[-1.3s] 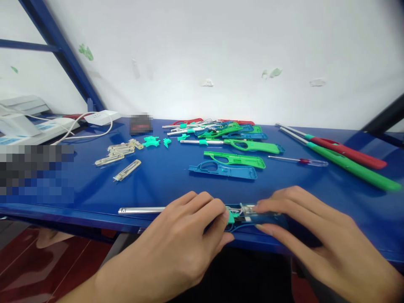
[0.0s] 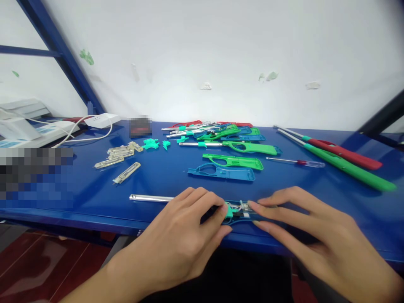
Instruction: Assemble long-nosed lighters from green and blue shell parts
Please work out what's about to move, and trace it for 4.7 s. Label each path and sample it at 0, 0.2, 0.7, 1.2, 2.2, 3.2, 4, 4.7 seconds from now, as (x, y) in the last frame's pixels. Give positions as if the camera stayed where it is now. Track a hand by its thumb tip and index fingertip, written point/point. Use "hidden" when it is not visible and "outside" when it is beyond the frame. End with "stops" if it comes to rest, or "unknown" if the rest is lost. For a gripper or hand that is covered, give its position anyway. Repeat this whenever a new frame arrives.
left hand: (225, 223)/(229, 221) (225, 223)/(229, 221) (221, 220)/(228, 227) (220, 224)/(227, 230) (224, 220)/(235, 217) stops
right hand: (262, 221)/(247, 213) (263, 222)/(247, 213) (265, 221)/(246, 212) (263, 221)/(244, 207) (265, 218)/(239, 207) (266, 217)/(241, 208) (268, 217)/(240, 207) (282, 215)/(244, 211)

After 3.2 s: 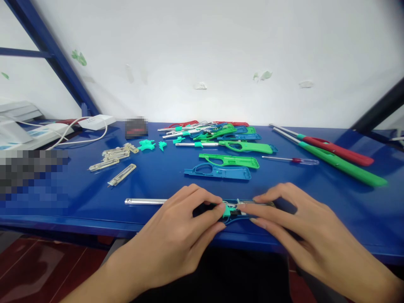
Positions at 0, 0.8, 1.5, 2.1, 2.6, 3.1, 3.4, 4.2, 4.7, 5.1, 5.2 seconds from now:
blue lighter body with long metal nozzle: (231, 208) (231, 208) (231, 208) (231, 208) (232, 214) stops
teal plastic trigger piece: (227, 211) (227, 211) (226, 211) (227, 211) (229, 217) (231, 220) (231, 220) (228, 218) stops
left hand: (219, 219)/(228, 218) (219, 220)/(229, 219) (219, 220)/(231, 217) (221, 224)/(229, 216) (223, 229)/(229, 223) (222, 231)/(229, 222) (222, 231)/(227, 221) (223, 229)/(230, 221) (223, 229)/(230, 221) (222, 222)/(232, 220) (223, 222)/(233, 220)
right hand: (261, 216)/(236, 207) (263, 216)/(235, 207) (277, 214)/(239, 210) (277, 216)/(238, 212) (262, 224)/(239, 214) (266, 227)/(248, 217) (276, 229)/(246, 219) (274, 227)/(242, 217) (261, 228)/(252, 218) (257, 227)/(253, 217) (257, 227)/(251, 214)

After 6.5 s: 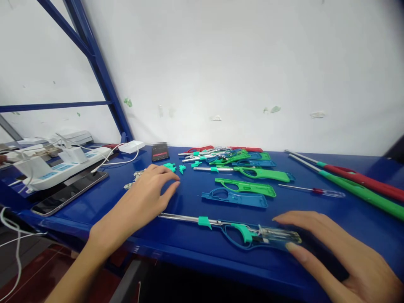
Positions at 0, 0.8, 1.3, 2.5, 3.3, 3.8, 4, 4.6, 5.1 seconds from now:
blue shell cover half: (236, 199) (243, 188) (265, 205) (261, 230) stops
left hand: (179, 182)/(179, 183) (214, 185)/(217, 188) (228, 191)/(235, 196) (215, 223)/(232, 222) (215, 223)/(232, 221) (216, 223)/(234, 221) (216, 223)/(233, 221) (218, 223)/(233, 224) (217, 222)/(235, 222)
right hand: (289, 244)/(280, 221) (268, 203)/(256, 187) (291, 219)/(275, 190) unknown

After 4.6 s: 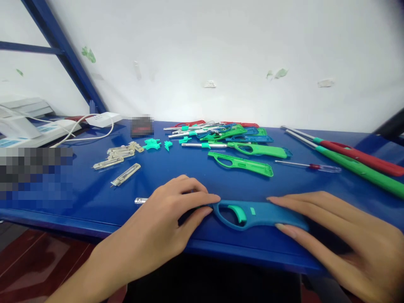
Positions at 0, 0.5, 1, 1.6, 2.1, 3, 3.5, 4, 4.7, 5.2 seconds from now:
blue lighter body with long metal nozzle: (226, 212) (227, 212) (226, 212) (226, 210) (230, 210) (249, 214) (249, 212) (252, 211) (252, 219) (250, 219)
blue shell cover half: (258, 214) (258, 214) (258, 214) (258, 213) (261, 214) (267, 216) (265, 214) (273, 220) (272, 227) (269, 226)
left hand: (207, 205)/(224, 205) (206, 203)/(228, 203) (206, 207)/(224, 208) (221, 216)/(222, 201) (222, 210)/(227, 200) (246, 218)/(256, 214) (235, 219)/(252, 201) (230, 211)/(247, 207) (237, 217)/(249, 212) (230, 215)/(248, 212)
right hand: (288, 226)/(273, 204) (288, 226)/(272, 203) (284, 225)/(267, 202) (281, 223)/(266, 200) (285, 227)/(264, 210) (281, 225)/(266, 203) (276, 227)/(271, 204) (298, 223)/(289, 188) (296, 236)/(283, 219) (293, 233)/(283, 220)

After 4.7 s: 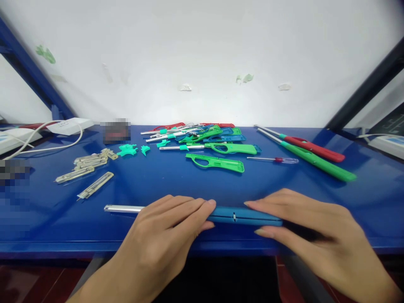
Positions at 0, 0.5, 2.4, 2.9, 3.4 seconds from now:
blue shell cover half: (236, 221) (234, 220) (234, 224) (242, 226) (244, 223)
left hand: (205, 216)/(217, 209) (200, 215)/(215, 209) (173, 214)/(186, 215) (162, 219)/(185, 227) (181, 215)/(197, 208)

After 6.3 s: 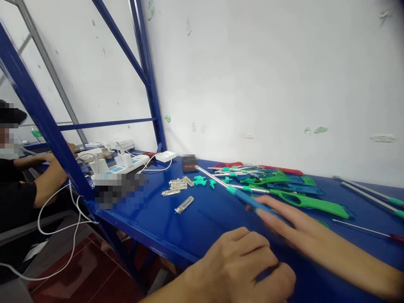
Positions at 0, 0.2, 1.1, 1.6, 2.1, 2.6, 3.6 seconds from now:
blue lighter body with long metal nozzle: (247, 199) (189, 173) (196, 171) outside hidden hidden outside
blue shell cover half: (259, 208) (192, 177) (200, 176) outside hidden hidden outside
left hand: (290, 271)/(283, 274) (296, 288)/(282, 283) (283, 273)/(276, 277) (256, 250)/(270, 266) (257, 248)/(269, 267) (256, 248)/(272, 264) (257, 250)/(272, 265)
right hand: (254, 212)/(246, 202) (185, 186)/(188, 184) (194, 187)/(197, 184) outside unknown

